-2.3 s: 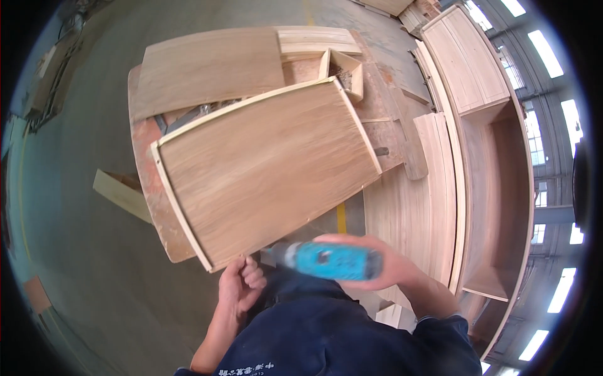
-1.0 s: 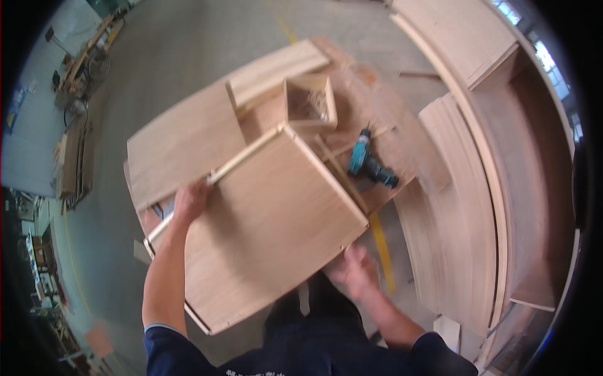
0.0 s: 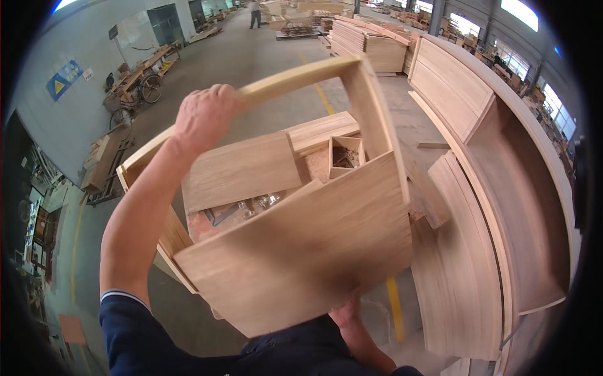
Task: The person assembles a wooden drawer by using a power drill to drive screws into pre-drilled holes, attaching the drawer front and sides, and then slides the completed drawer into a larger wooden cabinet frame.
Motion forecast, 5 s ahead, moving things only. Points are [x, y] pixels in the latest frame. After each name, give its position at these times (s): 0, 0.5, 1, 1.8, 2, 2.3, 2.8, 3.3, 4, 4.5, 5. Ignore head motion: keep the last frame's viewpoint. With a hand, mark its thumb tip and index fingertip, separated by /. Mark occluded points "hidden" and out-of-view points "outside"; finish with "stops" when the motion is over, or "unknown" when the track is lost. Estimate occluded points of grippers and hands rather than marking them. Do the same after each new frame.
thin plywood panel: [301, 249] [358, 299] [398, 279] [249, 154] [242, 158] [246, 170] [265, 110] stops
wooden drawer frame: [273, 179] [273, 174] [288, 236] [304, 244] [303, 245] [306, 247] [305, 247] [263, 198] [196, 187] [222, 226] [206, 284]
wooden drawer frame: [176, 264] [176, 264] [176, 264] [176, 264] [176, 264] [176, 264] [176, 264] [176, 264] [176, 264] [175, 251] [177, 289]
left hand: [233, 106]/[230, 101] [225, 110]/[224, 107] [263, 185]/[261, 182] [235, 279]/[222, 265] [245, 285]/[233, 267] [245, 290]/[238, 273] [245, 297]/[240, 277] [224, 302]/[195, 272] [195, 264]/[196, 271] [187, 267]/[195, 270] [179, 306]/[186, 310]
right hand: [359, 286]/[337, 272] [408, 326]/[393, 314] [447, 298]/[434, 289] [279, 153]/[279, 154] [256, 159]/[259, 162] [256, 166]/[257, 168] [277, 194]/[295, 198] [223, 144]/[228, 134] [148, 170]/[152, 176] [187, 217]/[196, 221] [186, 269]/[193, 272]

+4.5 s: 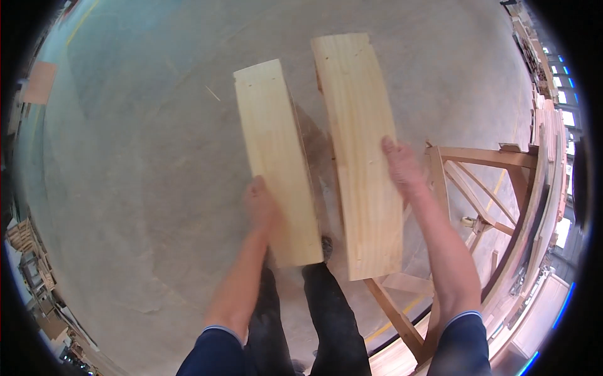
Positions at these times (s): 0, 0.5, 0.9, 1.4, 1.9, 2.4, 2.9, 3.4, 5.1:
wooden drawer frame: [363, 155] [244, 178] [277, 183] [308, 176] stops
wooden drawer frame: [278, 162] [200, 183] [230, 180] [280, 185] stops
wheeled wooden work table: [504, 235] [504, 235] [504, 235] [504, 235] [504, 235] [504, 235] [504, 235] [505, 273] [526, 282]
left hand: [258, 179]/[267, 191] [181, 202]/[187, 214] [215, 200]/[206, 193] [425, 321]/[417, 311] [435, 319]/[414, 310] [426, 287]/[413, 272] [381, 274]/[378, 259] [372, 310]/[377, 291] [491, 333]/[483, 337]
right hand: [383, 139]/[377, 153] [249, 171]/[254, 177] [296, 276]/[296, 274] [442, 360]/[434, 355] [466, 330]/[464, 327] [474, 328]/[470, 324] [482, 338]/[479, 331] [481, 332]/[476, 326] [454, 358]/[449, 356]

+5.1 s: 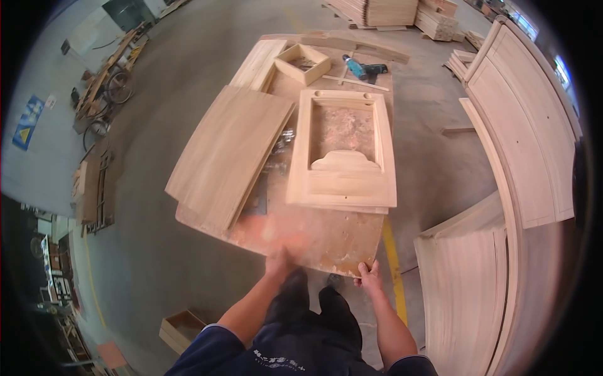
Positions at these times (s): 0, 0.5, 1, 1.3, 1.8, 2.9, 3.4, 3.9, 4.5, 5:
wheeled wooden work table: [301, 150] [323, 102] [340, 88] [342, 87] [324, 94] stops
grooved wooden drawer front: [509, 150] [509, 150] [509, 150] [509, 150] [509, 150] [509, 150] [509, 150] [491, 193] [482, 210] [466, 223]
left hand: [285, 247]/[290, 253] [322, 201]/[325, 206] [341, 172]/[345, 179] [336, 172]/[342, 179] [349, 170]/[354, 177] [511, 106]/[512, 110] [488, 101]/[488, 100] [459, 124]/[458, 126] [444, 138]/[442, 126] [457, 185]/[456, 166]
right hand: [363, 263]/[368, 261] [377, 216]/[386, 213] [403, 177]/[410, 178] [399, 183]/[404, 182] unknown

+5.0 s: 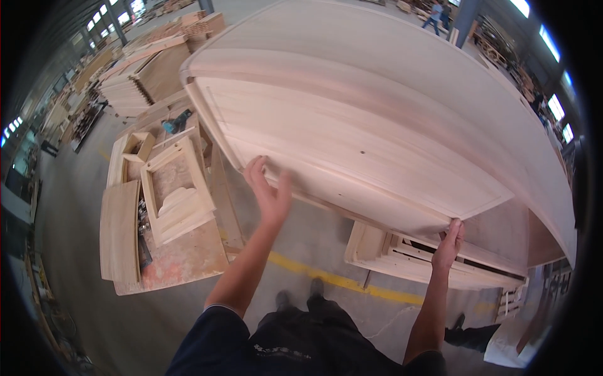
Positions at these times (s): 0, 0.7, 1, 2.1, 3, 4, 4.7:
grooved wooden drawer front: [341, 195] [341, 253] [306, 266] [154, 234] [141, 241] [147, 228] [147, 227]
left hand: [279, 172]/[263, 160] [329, 249]/[303, 219] [294, 267]/[263, 241] [148, 263]/[148, 250] [133, 259]/[133, 240] [126, 242]/[131, 229] [138, 236]/[142, 227]
right hand: [457, 222]/[451, 215] [468, 280]/[452, 287] [412, 303]/[417, 292] [157, 247]/[157, 243] [150, 250]/[152, 247] [159, 219]/[164, 224] [156, 215]/[160, 223]

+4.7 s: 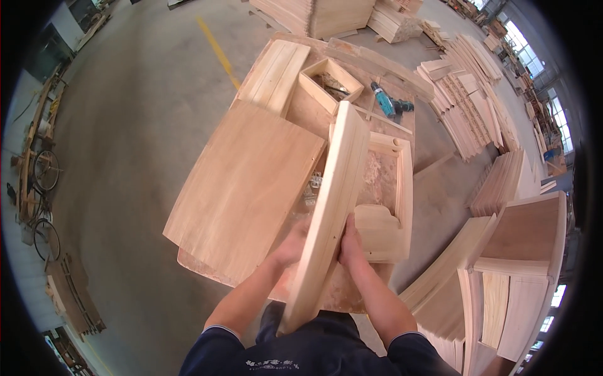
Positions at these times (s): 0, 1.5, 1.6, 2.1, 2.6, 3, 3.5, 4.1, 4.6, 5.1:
thin plywood panel: [245, 188] [245, 188] [245, 188] [246, 186] [230, 222] [232, 227] [240, 217] [343, 264] [387, 331] [380, 312]
thin plywood panel: hidden hidden hidden [252, 195] [238, 230] [238, 234] [241, 223] [337, 263] [382, 333] [378, 313]
grooved wooden drawer front: [328, 218] [386, 232] [386, 231] [346, 153] [270, 100] [264, 100] [267, 85] stops
left hand: [330, 240]/[332, 224] [327, 104]/[315, 106] [305, 95]/[291, 92] [208, 178]/[199, 191] [187, 230]/[183, 239] [189, 235]/[187, 242] [187, 214]/[186, 229] [269, 258]/[271, 239] [405, 297]/[408, 296] [399, 288]/[398, 289]
right hand: [353, 213]/[334, 213] [397, 234]/[378, 237] [397, 236]/[378, 234] [375, 174]/[363, 170] [291, 89]/[296, 101] [284, 99]/[295, 97] [273, 251]/[291, 240] [368, 273]/[373, 259] [393, 340]/[388, 333] [372, 331]/[369, 329]

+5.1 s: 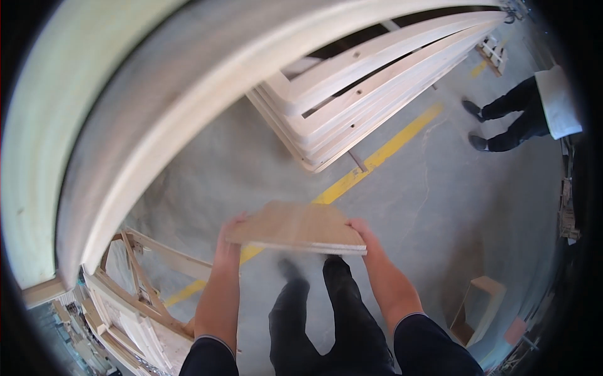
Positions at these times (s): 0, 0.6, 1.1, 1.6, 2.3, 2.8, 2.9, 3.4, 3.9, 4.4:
teal cordless drill: [79, 274] [79, 274] [79, 274] [79, 274] [79, 274] [79, 274] [79, 274] [79, 274] [84, 268] [72, 304]
thin plywood panel: [297, 228] [292, 184] stops
thin plywood panel: [297, 235] [307, 179] hidden hidden hidden hidden hidden hidden hidden hidden
left hand: [243, 217]/[251, 209] [231, 188]/[239, 186] unknown
right hand: [343, 224]/[341, 225] [362, 186]/[350, 187] unknown

